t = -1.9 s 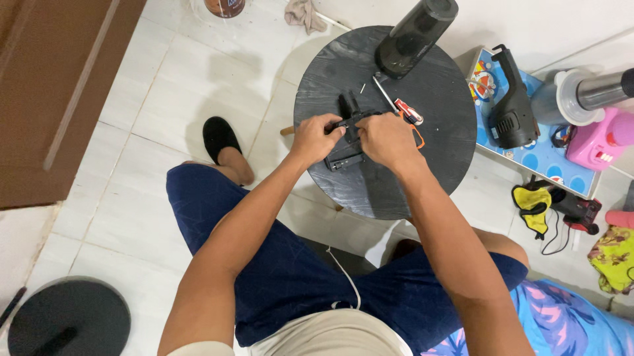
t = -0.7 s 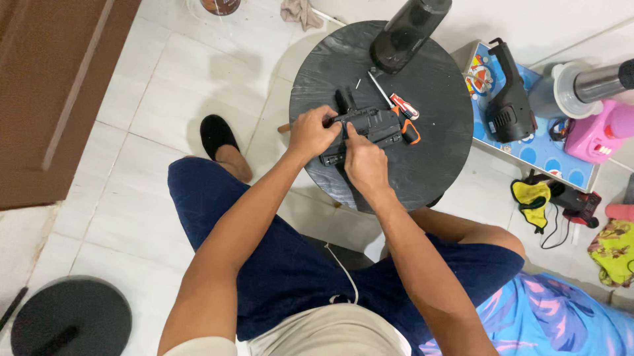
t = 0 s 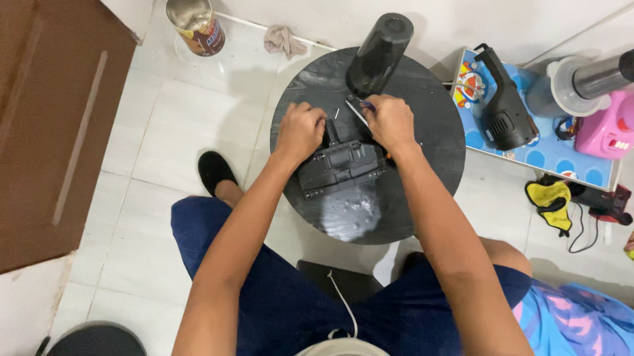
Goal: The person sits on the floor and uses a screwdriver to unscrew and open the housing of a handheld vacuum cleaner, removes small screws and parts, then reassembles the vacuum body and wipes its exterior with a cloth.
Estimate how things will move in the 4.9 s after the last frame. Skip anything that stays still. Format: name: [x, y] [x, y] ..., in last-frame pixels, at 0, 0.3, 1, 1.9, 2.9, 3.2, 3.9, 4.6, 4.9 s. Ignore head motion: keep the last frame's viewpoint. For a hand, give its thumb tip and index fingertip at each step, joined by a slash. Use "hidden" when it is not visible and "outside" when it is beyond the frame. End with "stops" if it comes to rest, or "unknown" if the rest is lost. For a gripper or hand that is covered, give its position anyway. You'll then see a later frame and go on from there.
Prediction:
black vacuum floor nozzle: [341, 166] [341, 166] [341, 166] [341, 166] [350, 163] [350, 162] [350, 160] [344, 162] [353, 161]
small blue screwdriver: [368, 106] [371, 112] [381, 128] [376, 141] [374, 140] [370, 140] [360, 142] hidden hidden
small metal pin: [336, 114] hidden hidden [356, 135] hidden hidden hidden hidden hidden
left hand: [322, 122]/[323, 117] [334, 117]/[330, 107] [344, 101]/[343, 94] [350, 136]/[349, 128] [342, 147]/[343, 138] [341, 139]/[342, 131] [338, 138]/[340, 127] [333, 140]/[339, 119] [349, 159]/[348, 134]
right hand: [365, 110]/[364, 102] [356, 106]/[349, 100] [366, 133]/[368, 127] [359, 144]/[362, 135] [366, 144]/[367, 135] [363, 144]/[363, 134] [355, 146]/[356, 136] [371, 149]/[364, 136] [373, 149]/[371, 144]

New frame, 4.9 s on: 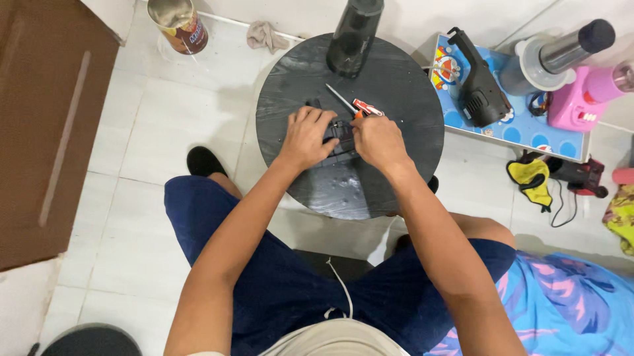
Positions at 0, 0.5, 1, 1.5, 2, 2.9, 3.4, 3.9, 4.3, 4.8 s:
black vacuum floor nozzle: [339, 141] [343, 141] [343, 139] [339, 139] [348, 139] [328, 145] [328, 147] [324, 151] [338, 128] [307, 140]
left hand: [335, 143]/[333, 117] [342, 144]/[337, 123] [344, 145]/[339, 125] [342, 143]/[338, 125] [342, 145]/[338, 121] [318, 158]/[307, 125] [315, 135]/[309, 121] [320, 144]/[305, 122] [337, 147]/[328, 106] [314, 138]/[307, 126]
right hand: [357, 130]/[355, 126] [360, 121]/[361, 127] [360, 124]/[364, 120] [350, 137]/[353, 136] [371, 126]/[370, 120] [345, 131]/[347, 115] [362, 139]/[361, 124] [354, 148]/[358, 120] [339, 126]/[339, 104] [324, 133]/[322, 117]

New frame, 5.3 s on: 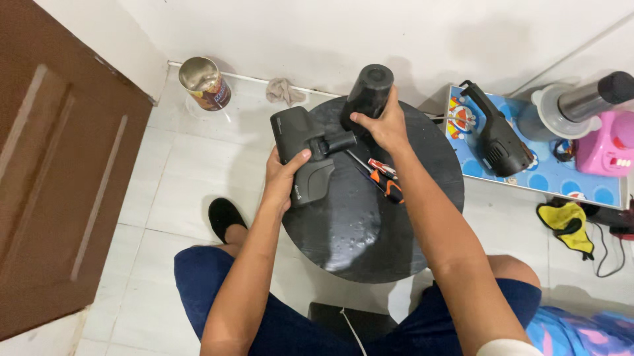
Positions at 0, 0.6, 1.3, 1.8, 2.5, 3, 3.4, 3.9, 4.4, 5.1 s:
black vacuum floor nozzle: [303, 155] [296, 164] [316, 202] stops
translucent vacuum dust cup: [368, 98] [442, 126] [351, 123] [305, 125] [297, 124] [313, 155] [316, 168] [323, 171] [339, 180] [407, 129]
pleated vacuum filter: hidden [362, 119] [362, 119] [362, 119] [367, 125] [356, 149] [357, 159] [337, 186] [350, 187] [410, 138]
black vacuum motor body with handle: [501, 141] [501, 141] [501, 141] [501, 141] [501, 141] [501, 141] [501, 141] [501, 141] [501, 141] [496, 128]
left hand: [309, 152]/[299, 139] [296, 144]/[286, 127] [325, 181]/[289, 153] [269, 109]/[296, 106] [260, 111]/[289, 108] [275, 144]/[303, 128] [277, 151]/[310, 135] [281, 138]/[325, 134] [309, 137]/[346, 149] [366, 112]/[385, 119]
right hand: [352, 117]/[382, 80] [416, 130]/[448, 90] [349, 143]/[365, 93] [367, 120]/[385, 97] [371, 142]/[370, 109] [358, 150]/[370, 95] [368, 153]/[377, 104] [353, 194]/[357, 177] [360, 195]/[358, 192] [478, 134]/[490, 123]

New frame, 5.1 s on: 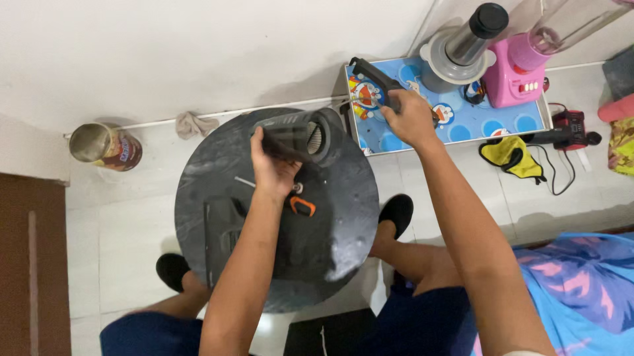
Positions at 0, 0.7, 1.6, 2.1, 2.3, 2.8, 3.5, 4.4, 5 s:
translucent vacuum dust cup: [294, 137] [298, 131] [166, 210] [147, 240] [156, 237] [164, 226] [156, 224] [200, 201] [166, 142]
black vacuum motor body with handle: [396, 97] [406, 108] [324, 71] [287, 134] [302, 140] [285, 191] [289, 199] [305, 174] [287, 151]
left hand: [257, 130]/[284, 127] [260, 122]/[283, 119] [116, 257]/[139, 221] [106, 284]/[119, 251] [112, 279]/[117, 248] [108, 271]/[103, 248] [106, 256]/[81, 232] [137, 213]/[139, 199] [185, 170]/[164, 152]
right hand: [382, 108]/[391, 93] [391, 66]/[402, 67] outside [357, 56]/[339, 88] [367, 73]/[351, 104] [357, 99]/[330, 106] [356, 125]/[328, 117] [355, 102]/[338, 105] [344, 103]/[312, 104]

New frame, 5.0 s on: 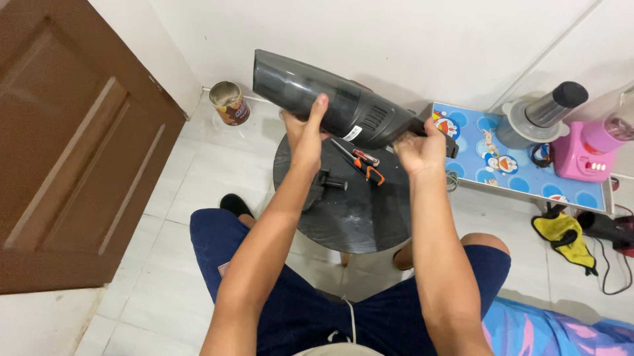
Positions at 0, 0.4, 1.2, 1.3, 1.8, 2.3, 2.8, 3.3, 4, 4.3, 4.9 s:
black vacuum floor nozzle: [315, 188] [315, 188] [313, 175] [316, 176] [270, 103] [288, 80] [314, 81] [337, 68] [345, 66] [326, 37] [277, 4]
translucent vacuum dust cup: [305, 91] [315, 52] [382, 104] [374, 109] [350, 137] [366, 138] [364, 138] [365, 138] [356, 152] [360, 134] [305, 88]
black vacuum motor body with handle: [386, 123] [380, 106] [390, 187] [387, 190] [390, 180] [449, 196] [450, 198] [438, 204] hidden hidden [327, 181]
left hand: [324, 100]/[304, 95] [343, 63]/[307, 68] [330, 209]/[304, 162] [325, 213]/[298, 167] [278, 129]/[250, 99] [295, 98]/[264, 65] [313, 96]/[292, 62] [339, 64]/[329, 14] [311, 48]/[344, 23] [323, 85]/[292, 35] [303, 143]/[312, 133]
right hand: [433, 115]/[407, 110] [497, 121]/[467, 109] [379, 170]/[399, 111] [373, 173]/[394, 115] [363, 191]/[380, 122] [376, 188]/[396, 128] [376, 185]/[400, 126] [369, 187]/[403, 130] [356, 192]/[395, 133] [351, 184]/[397, 123] [331, 162]/[346, 126]

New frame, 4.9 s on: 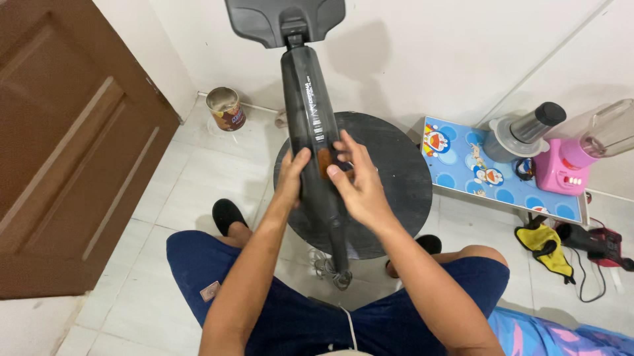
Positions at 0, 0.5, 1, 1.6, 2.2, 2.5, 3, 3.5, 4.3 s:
black vacuum floor nozzle: [287, 16] [422, 78] [417, 107] [405, 112] [416, 136] [415, 133] [416, 131] [414, 123] [414, 123]
translucent vacuum dust cup: [306, 97] [368, 120] [368, 124] [362, 125] [371, 139] [369, 136] [356, 131] [364, 133] [364, 133]
black vacuum motor body with handle: [325, 188] [310, 169] [310, 146] [310, 142] [318, 146] [318, 143] [307, 137] stops
orange and red screwdrivers: hidden hidden [360, 169] [367, 183] [372, 179] [369, 176] [454, 159] [451, 156] hidden
left hand: [305, 150]/[313, 140] [324, 130]/[319, 138] [307, 170]/[296, 131] [307, 166]/[294, 130] [308, 168]/[305, 124] [312, 169]/[311, 123] [402, 162]/[403, 131] [429, 179]/[433, 169] [426, 165]/[426, 143]
right hand: [334, 168]/[349, 134] [369, 118]/[359, 119] [351, 187]/[369, 158] [365, 199]/[372, 185] [364, 191]/[374, 181] [366, 191]/[375, 181] [434, 170]/[447, 167] [439, 166]/[455, 159] [450, 138]/[459, 133]

